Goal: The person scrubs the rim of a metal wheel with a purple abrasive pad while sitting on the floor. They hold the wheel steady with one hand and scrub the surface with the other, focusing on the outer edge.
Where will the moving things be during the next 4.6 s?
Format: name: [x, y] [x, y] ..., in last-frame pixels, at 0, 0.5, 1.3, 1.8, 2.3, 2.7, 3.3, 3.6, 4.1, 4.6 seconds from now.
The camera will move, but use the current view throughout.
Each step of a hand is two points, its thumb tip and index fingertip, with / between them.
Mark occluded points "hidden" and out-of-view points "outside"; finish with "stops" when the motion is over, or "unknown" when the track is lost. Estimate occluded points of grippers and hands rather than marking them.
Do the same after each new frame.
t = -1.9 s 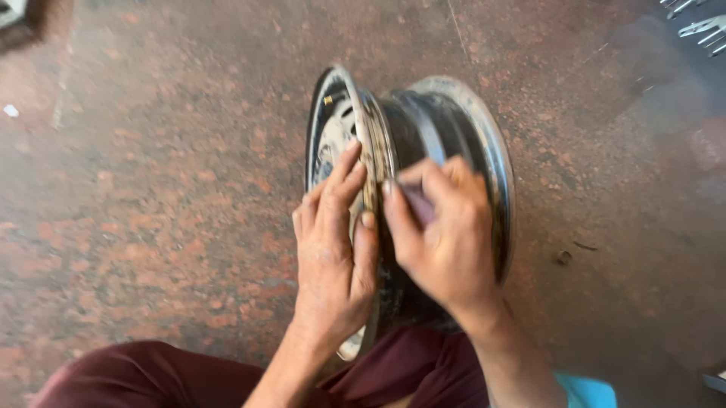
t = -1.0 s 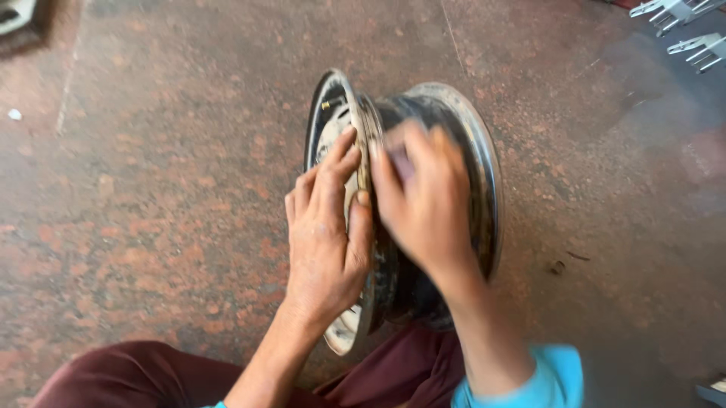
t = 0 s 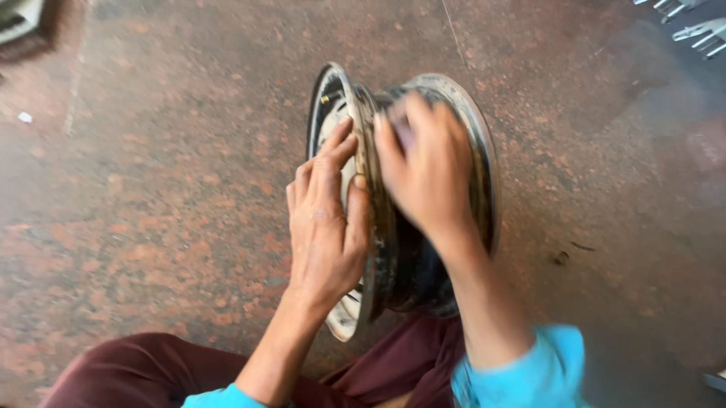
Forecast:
purple abrasive pad: [403, 134] [409, 191] [408, 137] [414, 212] [408, 145] [407, 186] [404, 140] [409, 141] [414, 198] [406, 146]
metal wheel rim: [400, 199] [397, 188] stops
left hand: [358, 182]/[350, 135] [355, 154]/[342, 101] [356, 151]/[339, 95] [362, 153]/[355, 104] [364, 153]/[356, 100] [361, 155]/[355, 103] [365, 155]/[360, 103] [363, 151]/[356, 97] [364, 156]/[358, 105] [364, 162]/[360, 109]
right hand: [378, 115]/[395, 126] [386, 173]/[393, 179] [385, 126]/[397, 127] [386, 199]/[392, 202] [381, 131]/[391, 136] [381, 160]/[389, 165] [380, 126]/[390, 133] [388, 127]/[400, 138] [389, 179]/[401, 182] [387, 134]/[402, 135]

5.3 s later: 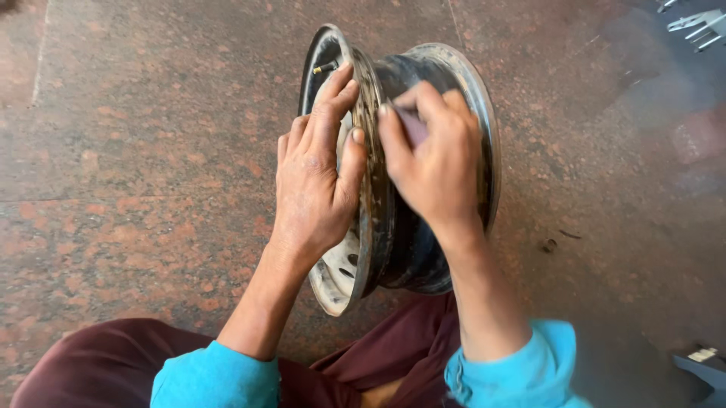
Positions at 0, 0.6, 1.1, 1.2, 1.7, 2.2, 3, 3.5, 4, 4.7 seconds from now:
purple abrasive pad: [412, 126] [405, 166] [396, 144] [401, 184] [400, 101] [408, 192] [401, 126] [395, 142] [401, 128] [401, 102]
metal wheel rim: [399, 169] [396, 161] [400, 171] [397, 166] [401, 167] [400, 162] [399, 158] [399, 155] stops
left hand: [354, 138]/[348, 81] [349, 123]/[342, 70] [354, 134]/[342, 74] [355, 130]/[347, 79] [358, 142]/[352, 87] [356, 131]/[348, 81] [347, 120]/[340, 68] [349, 100]/[333, 47] [347, 101]/[333, 50] [354, 114]/[343, 58]
right hand: [388, 112]/[399, 118] [379, 148]/[387, 154] [376, 131]/[395, 132] [378, 171]/[390, 171] [381, 88]/[398, 96] [380, 174]/[390, 178] [374, 109]/[387, 117] [374, 120]/[378, 132] [376, 112]/[388, 114] [377, 85]/[395, 92]

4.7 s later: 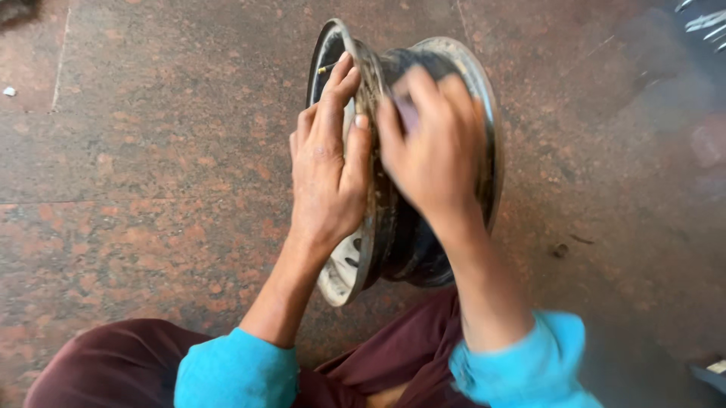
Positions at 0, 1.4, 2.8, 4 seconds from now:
purple abrasive pad: [406, 114] [419, 124] [410, 111] [406, 193]
left hand: [360, 127]/[350, 72] [367, 118]/[357, 69] [370, 123]/[362, 69] [355, 109]/[337, 51]
right hand: [383, 98]/[401, 105] [393, 109]/[407, 121] [389, 98]/[407, 99] [381, 171]/[391, 176]

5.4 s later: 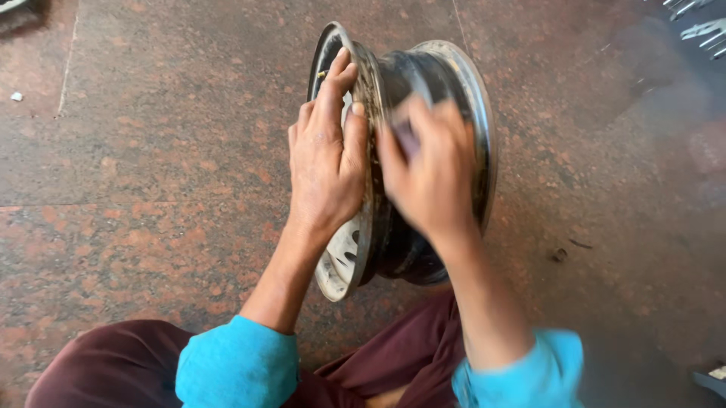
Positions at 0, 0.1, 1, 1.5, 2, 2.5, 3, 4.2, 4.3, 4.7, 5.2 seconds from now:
purple abrasive pad: [405, 138] [402, 106] [413, 147] [403, 123] [408, 172] [400, 132] [407, 175] [406, 157] [406, 165] [401, 138] [396, 128]
left hand: [357, 111]/[347, 62] [358, 109]/[349, 59] [359, 87]/[338, 33] [359, 91]/[343, 41] [356, 98]/[346, 51] [356, 102]/[343, 50] [357, 108]/[344, 62] [357, 115]/[340, 58] [352, 112]/[335, 53] [352, 124]/[341, 68] [356, 138]/[344, 78]
right hand: [384, 133]/[396, 136] [381, 96]/[394, 104] [386, 139]/[400, 144] [382, 109]/[399, 114] [384, 156]/[394, 168] [376, 120]/[387, 131] [382, 161]/[392, 170] [378, 128]/[392, 136] [381, 146]/[392, 150] [376, 130]/[391, 140] [374, 110]/[388, 117]

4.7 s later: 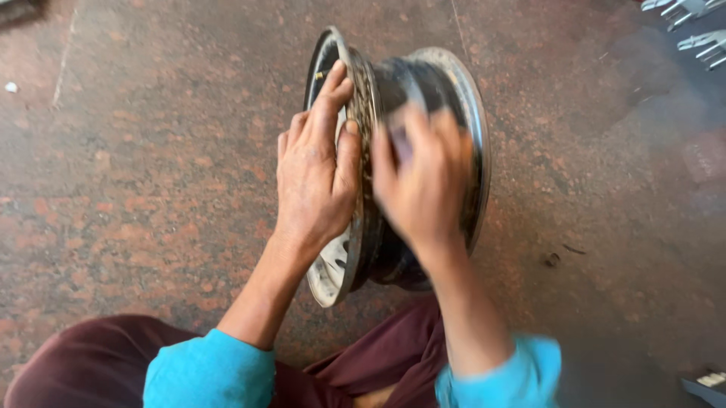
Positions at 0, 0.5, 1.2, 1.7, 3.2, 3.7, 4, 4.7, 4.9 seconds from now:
purple abrasive pad: [399, 143] [394, 133] [392, 127] [398, 132] [391, 106] [404, 200] [400, 171] [402, 172] [399, 178]
metal wheel rim: [396, 167] [404, 172] [399, 190] [395, 186] [401, 188] [398, 186] [397, 182] [399, 174] [396, 170]
left hand: [349, 128]/[340, 71] [353, 143]/[343, 82] [348, 176]/[345, 125] [347, 203]/[350, 149] [352, 202]/[350, 150] [354, 171]/[352, 124] [350, 161]/[346, 111] [348, 128]/[344, 83] [349, 126]/[347, 81]
right hand: [374, 134]/[388, 144] [372, 114]/[386, 121] [367, 105]/[386, 120] [377, 128]/[392, 134] [374, 99]/[394, 104] [377, 177]/[392, 177] [377, 157]/[391, 167] stops

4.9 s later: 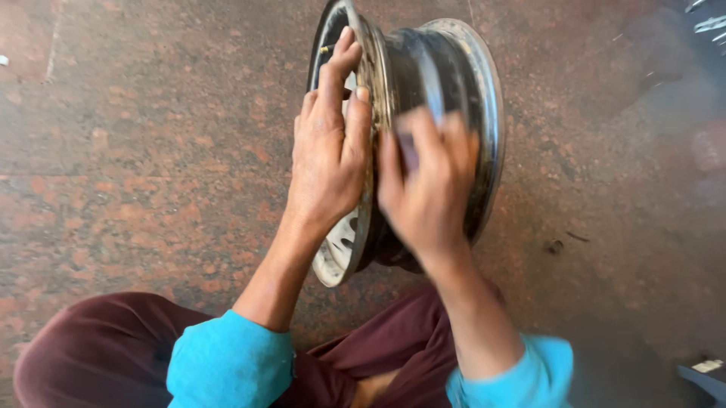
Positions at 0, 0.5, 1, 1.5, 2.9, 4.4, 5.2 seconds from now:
purple abrasive pad: [406, 151] [404, 154] [409, 152] [405, 113] [415, 82] [399, 75] [382, 78]
metal wheel rim: [404, 142] [404, 142] [407, 138] [406, 140] [406, 150] [404, 147] [403, 157]
left hand: [357, 94]/[355, 46] [362, 96]/[353, 46] [361, 92]/[356, 40] [360, 86]/[350, 38] [359, 134]/[354, 79] [352, 157]/[349, 102] [352, 153]/[352, 97]
right hand: [384, 131]/[394, 136] [383, 140]/[391, 153] [386, 127]/[397, 134] [384, 104]/[398, 112] [388, 72]/[408, 81] [390, 73]/[380, 54] [391, 105]/[384, 80]

